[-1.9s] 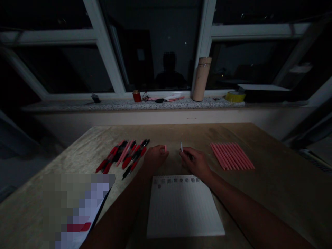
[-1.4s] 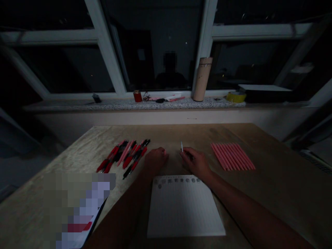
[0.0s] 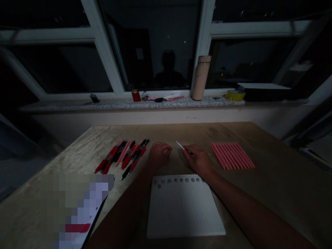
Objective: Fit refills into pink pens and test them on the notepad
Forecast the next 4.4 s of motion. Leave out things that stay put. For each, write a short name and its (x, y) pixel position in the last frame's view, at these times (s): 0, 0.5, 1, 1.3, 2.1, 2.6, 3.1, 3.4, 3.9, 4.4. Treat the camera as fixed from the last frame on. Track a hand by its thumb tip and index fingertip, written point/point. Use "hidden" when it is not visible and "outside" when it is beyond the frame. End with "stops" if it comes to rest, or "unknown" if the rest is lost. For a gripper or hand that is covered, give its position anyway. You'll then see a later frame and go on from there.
white pen refill: (180, 145) (179, 146) (178, 149) (176, 148) (176, 153) stops
long pink pen barrel half: hidden hidden hidden hidden (187, 149) (186, 149) (181, 151) (180, 153) stops

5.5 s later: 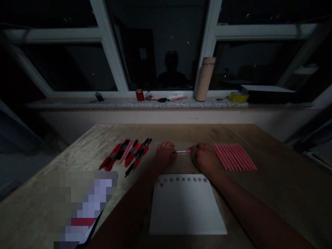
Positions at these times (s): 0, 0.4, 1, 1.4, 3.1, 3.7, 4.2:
left hand: (176, 155)/(176, 155) (172, 150)/(172, 150) (167, 147)/(168, 148) (166, 149)/(168, 149) (166, 146)/(166, 145) (169, 149)/(170, 147) (171, 151)/(171, 147)
right hand: (194, 154)/(190, 151) (189, 156)/(183, 152) (187, 156)/(185, 156) (187, 158)/(185, 158) unknown

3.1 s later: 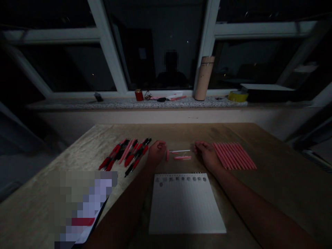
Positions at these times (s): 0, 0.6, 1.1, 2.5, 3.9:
long pink pen barrel half: (183, 158) (183, 158) (183, 158) hidden (180, 148)
left hand: (166, 146)/(165, 145) (169, 149)/(169, 146) (170, 150)/(170, 147) (169, 150)/(170, 148) (171, 152)/(172, 151)

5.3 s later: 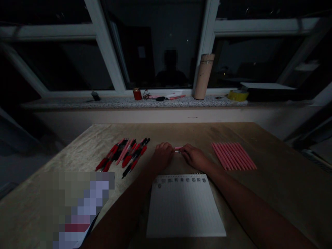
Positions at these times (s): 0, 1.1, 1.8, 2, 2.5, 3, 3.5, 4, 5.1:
long pink pen barrel half: (178, 148) (178, 147) (179, 148) (180, 148) (181, 148) (181, 146) (177, 147) (177, 148) (186, 142)
left hand: (174, 153)/(173, 153) (180, 156)/(178, 154) (175, 152)/(175, 153) (174, 151)/(173, 151) (173, 150)/(173, 151) (169, 148)/(169, 149) (171, 149)/(171, 149) (172, 149)/(172, 147) (170, 147)/(171, 141)
right hand: (183, 153)/(180, 153) (182, 154)/(181, 154) (185, 150)/(182, 148) (187, 149)/(184, 147) (189, 149)/(184, 148) (189, 149)/(184, 147) (188, 151)/(182, 149) (188, 151)/(182, 149) (185, 149)/(184, 144)

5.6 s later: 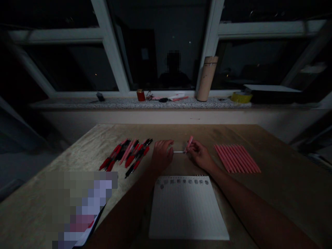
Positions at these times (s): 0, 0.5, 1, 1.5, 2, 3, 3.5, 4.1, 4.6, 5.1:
long pink pen barrel half: (190, 142) (187, 145) (189, 143) (188, 145) (188, 143) (188, 142) (185, 148) (187, 142) (187, 142) (182, 148)
left hand: (172, 148)/(174, 143) (173, 149)/(175, 145) (176, 152)/(177, 150) stops
right hand: (188, 149)/(188, 145) (187, 151)/(186, 149) (187, 149)/(187, 147) (186, 151)/(187, 149) (188, 148)/(187, 144) (187, 149)/(188, 146) (185, 154)/(184, 152) (186, 151)/(186, 149) (185, 151)/(184, 149) (184, 155)/(182, 154)

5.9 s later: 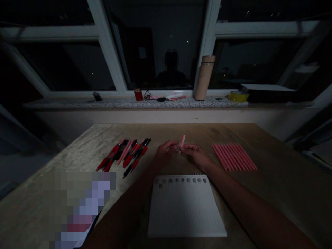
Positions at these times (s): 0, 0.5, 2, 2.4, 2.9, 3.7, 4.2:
long pink pen barrel half: (183, 142) (184, 143) (173, 145) (174, 144) (173, 148) hidden hidden
left hand: (176, 147)/(178, 145) (175, 147)/(175, 141) (174, 146)/(175, 148) (176, 147)/(178, 148) (180, 150)/(176, 151) (176, 149)/(173, 154) (177, 155)/(175, 157)
right hand: (181, 150)/(180, 152) (183, 152)/(183, 155) (192, 128)/(193, 126) (190, 134)/(191, 134) (184, 150)/(180, 150) (182, 153)/(180, 152) (183, 148)/(183, 147)

